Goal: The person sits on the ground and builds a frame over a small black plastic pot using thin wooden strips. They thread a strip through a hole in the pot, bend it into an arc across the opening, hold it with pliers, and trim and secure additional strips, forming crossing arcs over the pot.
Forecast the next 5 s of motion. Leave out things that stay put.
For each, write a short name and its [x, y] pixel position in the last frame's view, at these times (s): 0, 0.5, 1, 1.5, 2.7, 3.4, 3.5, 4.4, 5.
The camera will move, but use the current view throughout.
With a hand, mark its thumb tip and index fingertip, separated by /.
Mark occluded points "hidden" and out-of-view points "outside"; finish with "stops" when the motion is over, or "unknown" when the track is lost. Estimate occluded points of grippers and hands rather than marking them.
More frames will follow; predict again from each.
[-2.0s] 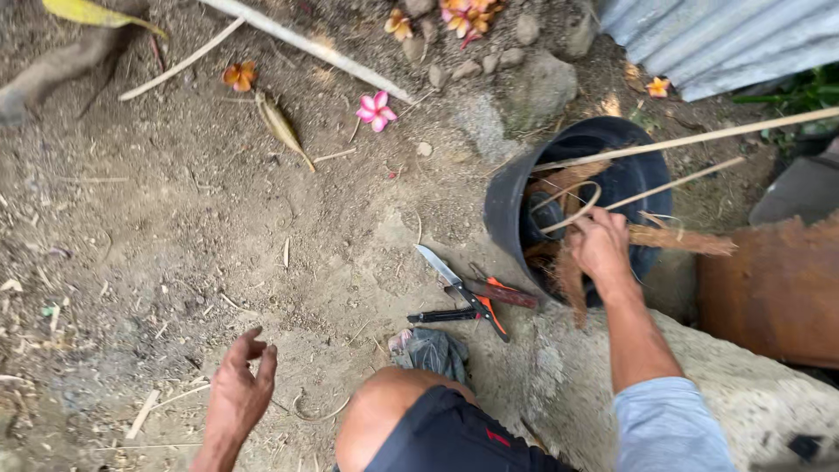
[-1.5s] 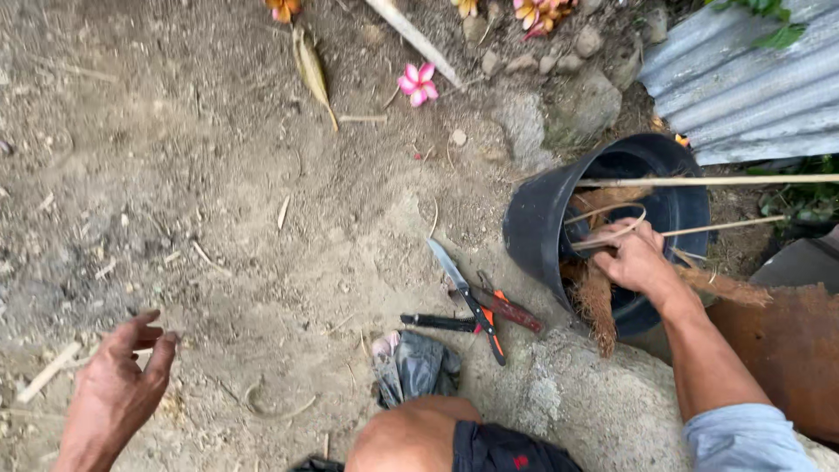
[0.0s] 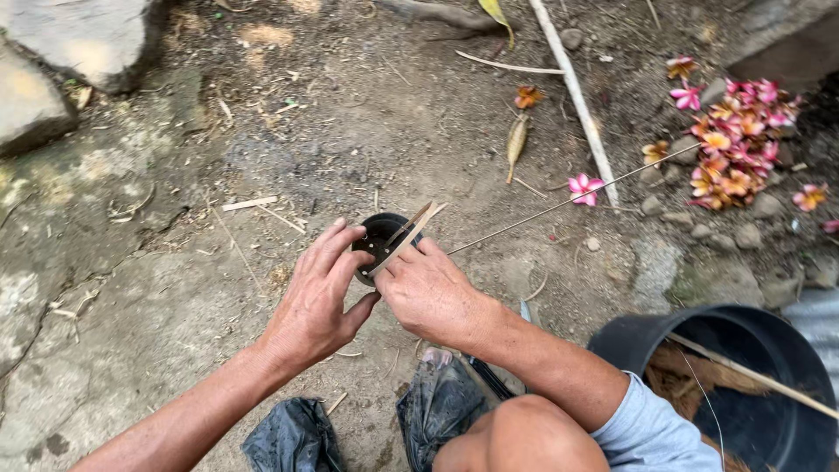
small black plastic pot with wooden arc: [384, 245] [320, 228] [324, 234] [323, 248] [339, 255] [340, 258] [340, 257] [325, 250] [268, 267]
long thin wooden strip: [564, 203] [431, 109] [474, 146] [505, 209] [459, 369] [443, 378] [438, 377] [309, 300] [225, 249]
left hand: [374, 297]/[370, 258] [326, 275]/[315, 257] [312, 280]/[304, 264] [310, 295]/[300, 270] [327, 307]/[327, 295] [333, 307]/[334, 290] [333, 305]/[333, 294] [329, 286]/[333, 290] [294, 282]/[293, 281]
right hand: [397, 298]/[386, 277] [336, 277]/[323, 252] [351, 228]/[342, 224] [356, 272]/[346, 264] [360, 311]/[351, 298] [355, 314]/[348, 301] [353, 314]/[349, 297] [345, 282]/[348, 253] [455, 304]/[454, 298]

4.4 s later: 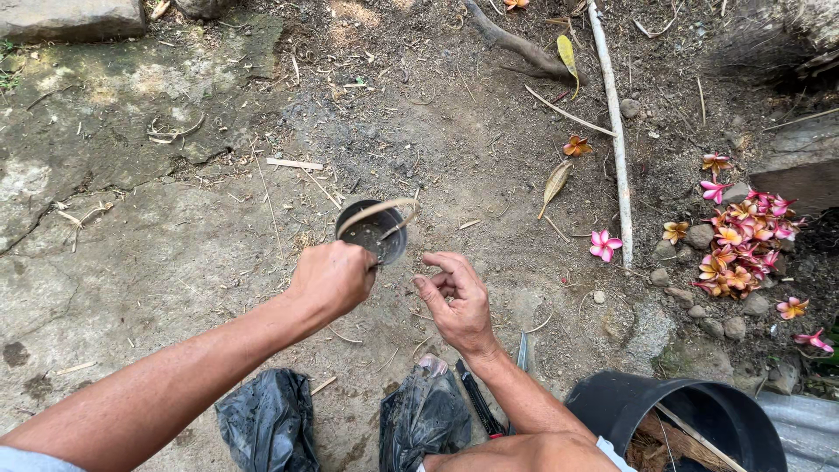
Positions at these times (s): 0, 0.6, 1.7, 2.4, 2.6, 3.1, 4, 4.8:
small black plastic pot with wooden arc: [371, 232] [319, 231] [302, 232] [317, 226] [316, 219] [341, 221] [364, 236] [361, 238]
long thin wooden strip: [361, 272] [288, 199] [274, 224] [254, 174] [227, 116] [314, 106] [576, 198] [560, 185]
orange-handled pliers: hidden hidden [520, 443] [524, 431] [534, 429] [497, 326] [410, 286] [404, 281]
left hand: [366, 267]/[367, 272] [340, 253]/[336, 252] [327, 252]/[314, 260] [332, 259]/[324, 261] [333, 256]/[326, 254] [354, 260]/[352, 256] [353, 285]/[356, 277] [348, 282]/[348, 277]
right hand: [402, 266]/[410, 239] [480, 319]/[478, 314] [522, 397]/[534, 390] [513, 393]/[539, 392] [526, 392]/[555, 395] [471, 312]/[482, 296] [380, 283]/[382, 269] [376, 282]/[376, 269]

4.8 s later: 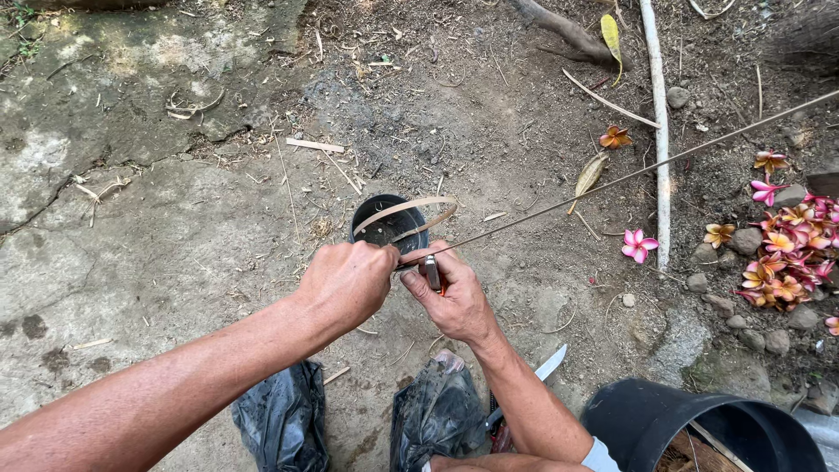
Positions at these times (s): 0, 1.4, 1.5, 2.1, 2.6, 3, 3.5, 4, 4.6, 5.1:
small black plastic pot with wooden arc: [389, 228] [385, 238] [384, 234] [382, 228] [384, 234] [387, 239] [383, 245] [364, 226] [359, 219] [371, 232]
long thin wooden strip: [616, 181] [558, 150] [558, 190] [480, 131] [518, 138] [500, 141] [453, 146] [349, 125] [305, 121] [375, 133]
orange-handled pliers: [434, 277] [430, 279] [427, 279] [438, 276] [448, 268] [442, 273] [433, 281] [465, 290] [453, 275] [410, 288]
left hand: [374, 274]/[374, 269] [383, 285]/[377, 274] [380, 281]/[378, 273] [391, 271]/[393, 264] [395, 277]/[391, 269] [394, 285]/[390, 273] [392, 293]/[389, 279] [383, 263]/[380, 258] [380, 254]/[377, 248] [389, 276]/[384, 269]
right hand: [404, 276]/[404, 261] [403, 281]/[399, 271] [402, 280]/[398, 269] [408, 271]/[416, 242] [414, 254]/[416, 247] [406, 256]/[410, 247] [398, 268]/[402, 259] [466, 239]/[468, 229] [423, 282]/[428, 263] [391, 281]/[403, 257]

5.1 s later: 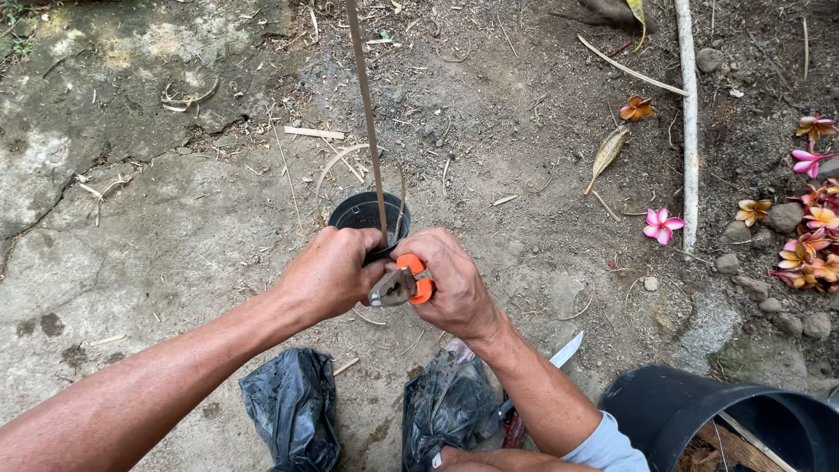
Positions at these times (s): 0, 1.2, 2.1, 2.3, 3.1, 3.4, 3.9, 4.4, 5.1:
small black plastic pot with wooden arc: [370, 223] [371, 223] [344, 217] [343, 222] [350, 223] [352, 223] [363, 223] [331, 222] [325, 207]
long thin wooden strip: [368, 118] [349, 128] [376, 122] [398, 128] [469, 132] [485, 128] [504, 108] [402, 106] [342, 114]
orange-handled pliers: [409, 282] [439, 252] [414, 282] [413, 288] [411, 291] [411, 297] [403, 315] [399, 288] [393, 280]
left hand: [390, 268]/[385, 261] [390, 265]/[395, 255] [360, 256]/[363, 247] [359, 262]/[358, 256] [353, 267]/[356, 261] [350, 266]/[354, 263] [359, 262]/[364, 260] [345, 256]/[341, 256] [340, 245]/[342, 240]
right hand: [391, 275]/[400, 249] [406, 249]/[418, 236] [405, 303]/[411, 294] [405, 310]/[409, 308] [406, 316]/[407, 310] [404, 319]/[414, 318] [399, 349]/[389, 334] [397, 311]/[395, 267] [390, 302]/[383, 289]

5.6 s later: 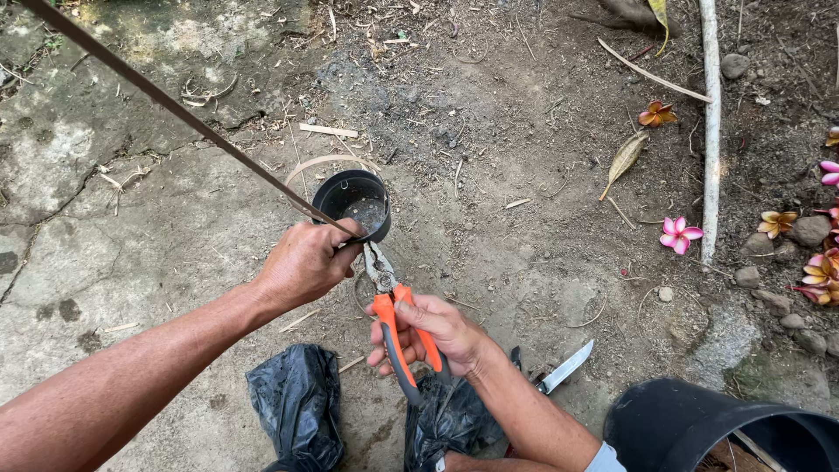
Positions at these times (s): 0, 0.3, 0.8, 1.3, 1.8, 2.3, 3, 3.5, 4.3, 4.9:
small black plastic pot with wooden arc: [351, 206] [348, 205] [328, 204] [330, 203] [350, 210] [336, 216] [326, 200] [340, 203] [326, 213] [322, 213]
long thin wooden strip: [190, 119] [178, 167] [313, 115] [268, 121] [185, 208] [250, 123] [307, 128] [219, 125] [334, 129] [338, 134]
orange-handled pliers: [392, 302] [396, 296] [396, 267] [394, 275] [394, 299] [395, 290] [394, 271] [391, 288] [392, 281] [392, 277]
left hand: [360, 249]/[362, 245] [357, 247]/[361, 240] [349, 236]/[352, 231] [350, 237]/[357, 225] [362, 250]/[365, 245] [354, 253]/[356, 245] [345, 236]/[353, 229] [350, 245]/[357, 235] [345, 246]/[348, 239] [343, 246]/[346, 240]
right hand: [403, 301]/[372, 310] [384, 329]/[390, 303] [407, 295]/[411, 231] [388, 298]/[387, 277] [399, 301]/[377, 310] [392, 331]/[400, 286] [396, 294]/[397, 263] [395, 287]/[373, 298] [395, 321]/[409, 244] [403, 308]/[406, 256]

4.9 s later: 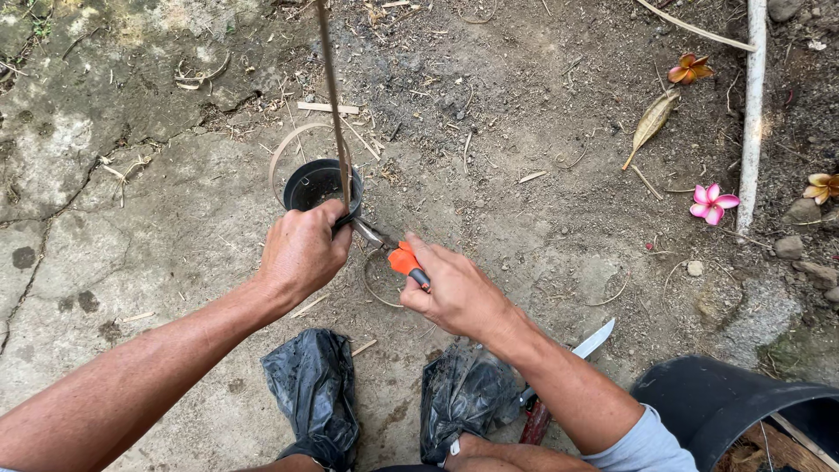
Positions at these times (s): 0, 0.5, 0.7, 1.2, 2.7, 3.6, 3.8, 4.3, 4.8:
long thin wooden strip: [334, 105] [242, 111] [197, 107] [191, 110] [293, 107] [181, 140] [178, 172] [266, 145] [336, 108]
orange-handled pliers: [400, 257] [399, 273] [394, 273] [393, 271] [394, 256] [389, 282] [390, 278] [390, 285] [394, 256]
right hand: [412, 289]/[414, 234] [411, 289]/[387, 287] [403, 285]/[381, 280] [400, 279]/[382, 280] [405, 294]/[411, 230] [413, 279]/[375, 285] [415, 278]/[377, 284] [384, 333]/[383, 287] [404, 291]/[412, 228]

